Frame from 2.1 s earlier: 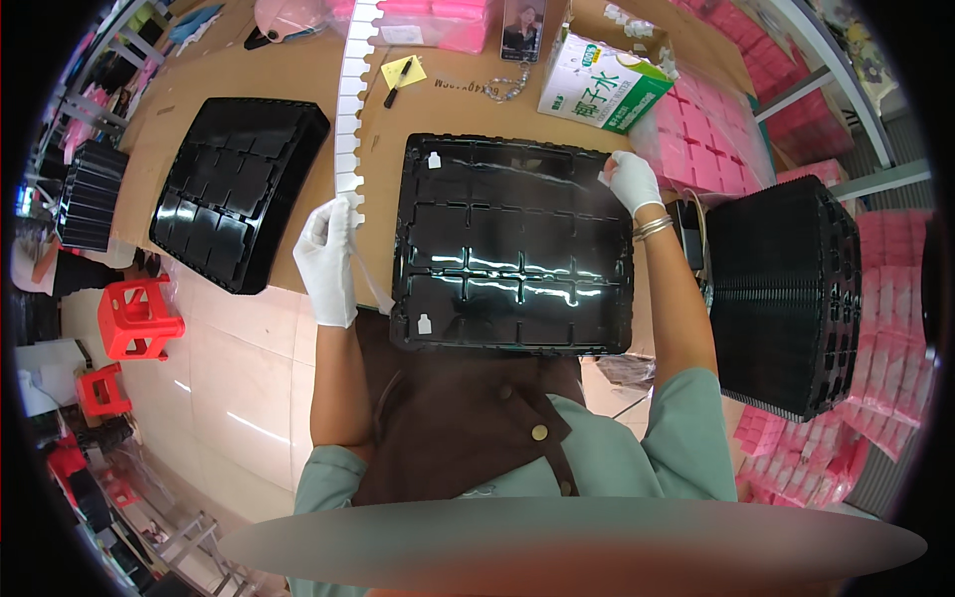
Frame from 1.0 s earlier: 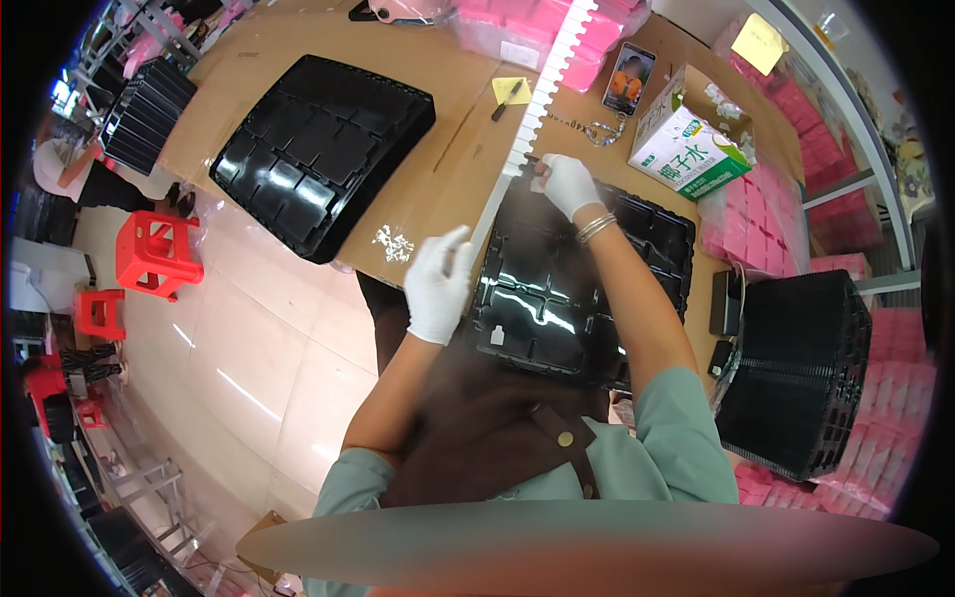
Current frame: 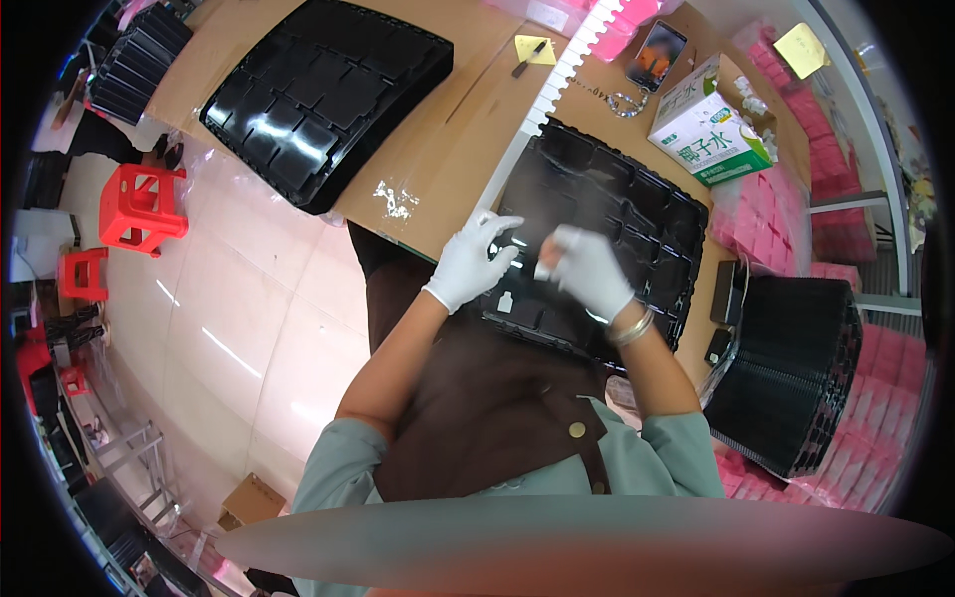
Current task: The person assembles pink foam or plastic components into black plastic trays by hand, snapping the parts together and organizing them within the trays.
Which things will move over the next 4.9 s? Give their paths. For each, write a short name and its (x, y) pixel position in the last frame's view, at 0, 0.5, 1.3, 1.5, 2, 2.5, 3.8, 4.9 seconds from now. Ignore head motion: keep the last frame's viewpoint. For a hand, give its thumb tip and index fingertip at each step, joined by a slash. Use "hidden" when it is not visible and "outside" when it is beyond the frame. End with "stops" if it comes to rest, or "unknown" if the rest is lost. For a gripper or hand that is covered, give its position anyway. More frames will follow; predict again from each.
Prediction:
pink foam sheet: hidden hidden hidden hidden (789, 209) (624, 221) (604, 251) (600, 252)
small white adhesive tab: (504, 301) (506, 303) (758, 111) hidden hidden hidden hidden hidden
left hand: (511, 250)/(517, 225) (513, 252)/(519, 222) (505, 251)/(509, 221) (499, 252)/(505, 221) (513, 252)/(516, 231) (541, 220)/(544, 228) (507, 279)/(495, 223) (563, 205)/(555, 169)
right hand: (555, 252)/(551, 254) (519, 298)/(514, 293) (758, 116)/(759, 114) (775, 185)/(776, 189) (818, 227)/(812, 226) (662, 280)/(670, 274) (662, 321)/(663, 321) (647, 244)/(677, 227)

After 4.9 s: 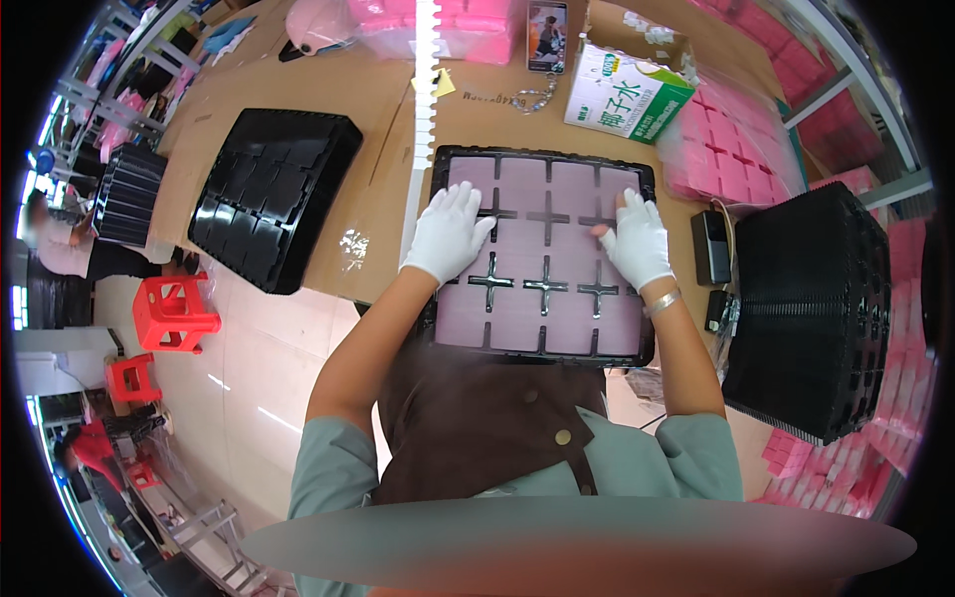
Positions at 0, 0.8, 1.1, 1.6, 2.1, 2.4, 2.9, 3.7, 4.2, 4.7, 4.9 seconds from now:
black plastic tray: (545, 252) (545, 252) (545, 252) (546, 250) (183, 192) (226, 170) (258, 183) (259, 195) stops
pink foam sheet: (545, 252) (545, 252) (545, 252) (546, 249) (181, 185) hidden hidden hidden hidden hidden hidden
long strip of white adhesive tabs: (424, 107) (424, 107) (424, 107) (424, 107) (424, 107) (424, 107) (424, 107) (397, 18) (240, 98) (283, 131) (267, 110)
left hand: (489, 221)/(473, 190) (456, 356)/(465, 334) (432, 327)/(427, 305) (442, 309)/(415, 280) (181, 402)/(159, 378) (238, 266)/(227, 261) (290, 247)/(287, 238) (375, 209)/(392, 217) (188, 388)/(193, 386) (229, 440)/(225, 425) (230, 433)/(227, 421)
right hand: (595, 227)/(624, 197) (615, 352)/(617, 333) (658, 343)/(656, 334) (629, 326)/(659, 318) (692, 523)/(674, 486) (634, 590)/(628, 574) (603, 558)/(571, 556) outside unknown

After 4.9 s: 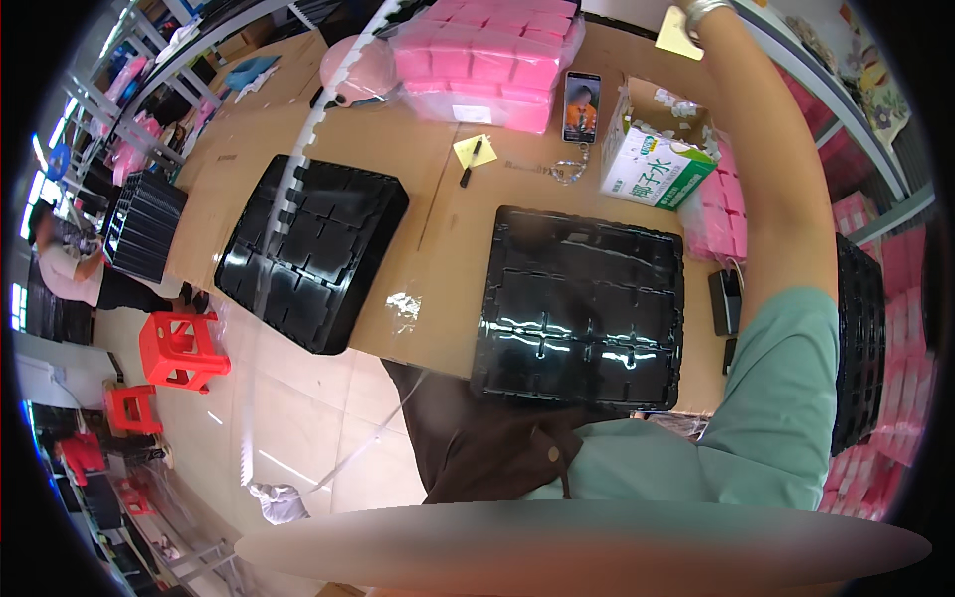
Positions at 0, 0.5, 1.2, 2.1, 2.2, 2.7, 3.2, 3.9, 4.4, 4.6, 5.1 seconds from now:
long strip of white adhesive tabs: (295, 164) (361, 228) (480, 205) (477, 194) (471, 199) (462, 223) (449, 248) (451, 255) (468, 236) (483, 231) (488, 227)
small white adhesive tab: hidden hidden hidden hidden hidden (483, 363) (508, 368) (506, 374) stops
small white adhesive tab: hidden hidden hidden hidden hidden hidden hidden (444, 387) (610, 280) (650, 250) (657, 249)
left hand: (255, 488)/(253, 477) (300, 455)/(308, 431) (478, 321)/(484, 302) (460, 330)/(470, 332) (453, 330)/(464, 331) (441, 340)/(452, 338) (399, 350)/(413, 347) (394, 358)/(405, 349) (391, 351)/(398, 341) (391, 351)/(403, 345) (426, 338)/(439, 332)
right hand: outside (578, 128)/(562, 110) (501, 333)/(500, 328) (517, 222)/(524, 194) (504, 232)/(511, 207) (486, 366)/(488, 361) (509, 367)/(510, 353) (455, 386)/(452, 380) (536, 329)/(537, 324) (653, 247)/(652, 243) (646, 246)/(658, 219)

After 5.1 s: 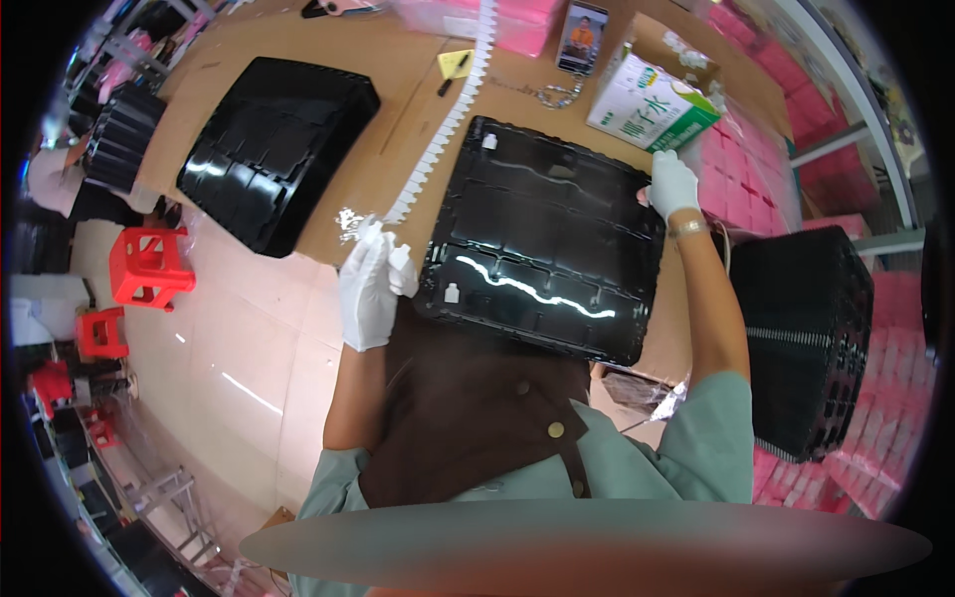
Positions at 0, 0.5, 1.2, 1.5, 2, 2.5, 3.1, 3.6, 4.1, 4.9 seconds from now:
long strip of white adhesive tabs: (455, 113) (458, 111) (443, 133) (439, 143) (447, 138) (443, 143) (453, 129) (446, 130) (435, 143) (436, 141)
small white adhesive tab: (646, 197) (645, 200) (645, 200) (645, 200) (645, 200) (645, 200) (651, 196) (650, 186) (569, 168) hidden
left hand: (375, 235)/(390, 232) (340, 238)/(353, 235) (406, 250)/(418, 250) (371, 235)/(381, 228) (429, 260)/(433, 260) (430, 260)/(429, 261) (448, 273)/(443, 278) (449, 275)/(445, 278) (400, 283)/(403, 278) (410, 316)/(415, 307)
right hand: (635, 191)/(652, 167) (404, 280)/(391, 267) (440, 269)/(441, 266) (610, 276)/(612, 275) (619, 336)/(627, 332) (634, 335)/(630, 335) (658, 195)/(654, 189) (653, 195)/(650, 193) (583, 158)/(578, 163) (509, 142)/(508, 144)

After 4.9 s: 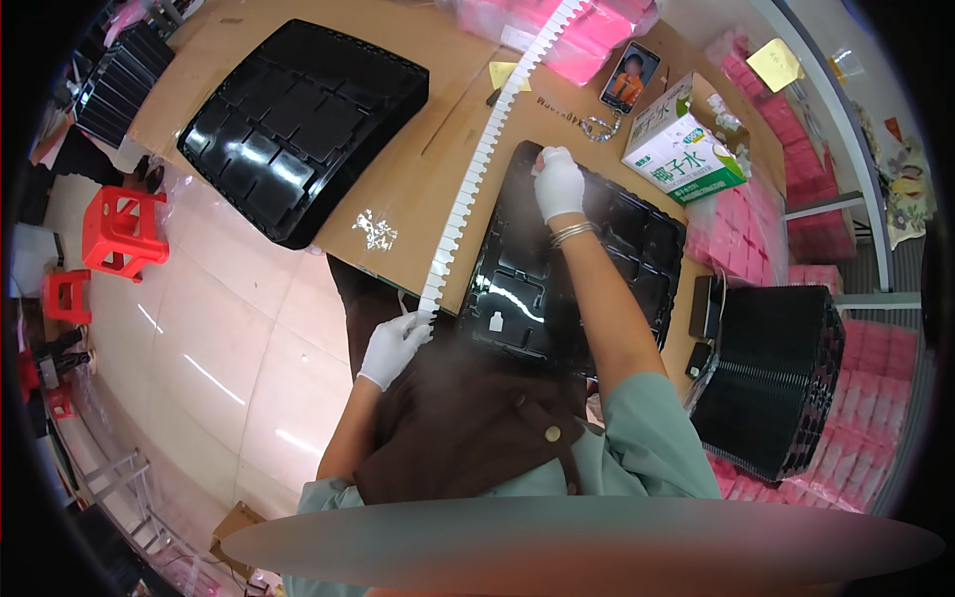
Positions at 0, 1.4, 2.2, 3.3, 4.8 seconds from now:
pink foam sheet: hidden hidden (740, 223) (594, 261) (593, 270)
long strip of white adhesive tabs: (483, 152) (490, 153) (524, 132) (535, 149) (535, 149)
left hand: (425, 328)/(429, 318) (416, 320)/(415, 302) (436, 296)/(435, 278) (512, 219)/(521, 231) (502, 255)/(499, 202)
right hand: (545, 164)/(543, 166) (673, 186)/(671, 186) (722, 231)/(721, 227) (642, 319)/(648, 317) (641, 336)/(647, 316)

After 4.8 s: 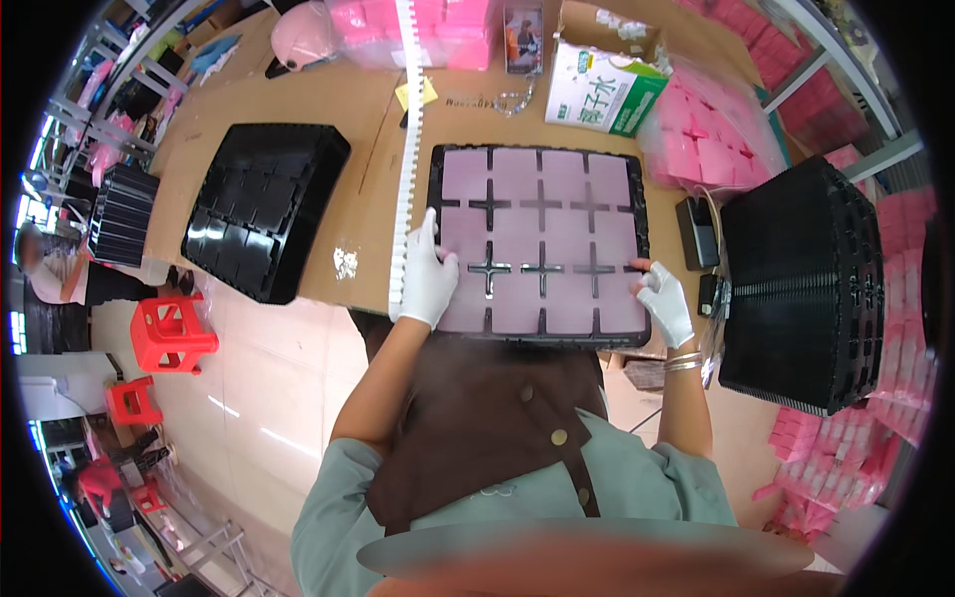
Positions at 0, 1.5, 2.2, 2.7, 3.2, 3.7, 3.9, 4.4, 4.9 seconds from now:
left hand: (450, 258)/(428, 212) (430, 286)/(408, 258) (497, 203)/(472, 170) (481, 291)/(475, 249) (456, 349)/(464, 327) (451, 314)/(413, 275) (449, 316)/(412, 276) (445, 321)/(417, 273) (417, 301)/(396, 279)
right hand: (630, 290)/(633, 267) (658, 279)/(680, 257) (575, 211)/(605, 180) (611, 293)/(622, 247) (623, 346)/(618, 330) (619, 317)/(649, 300) (620, 311)/(650, 301) (626, 302)/(655, 297) (637, 314)/(666, 298)

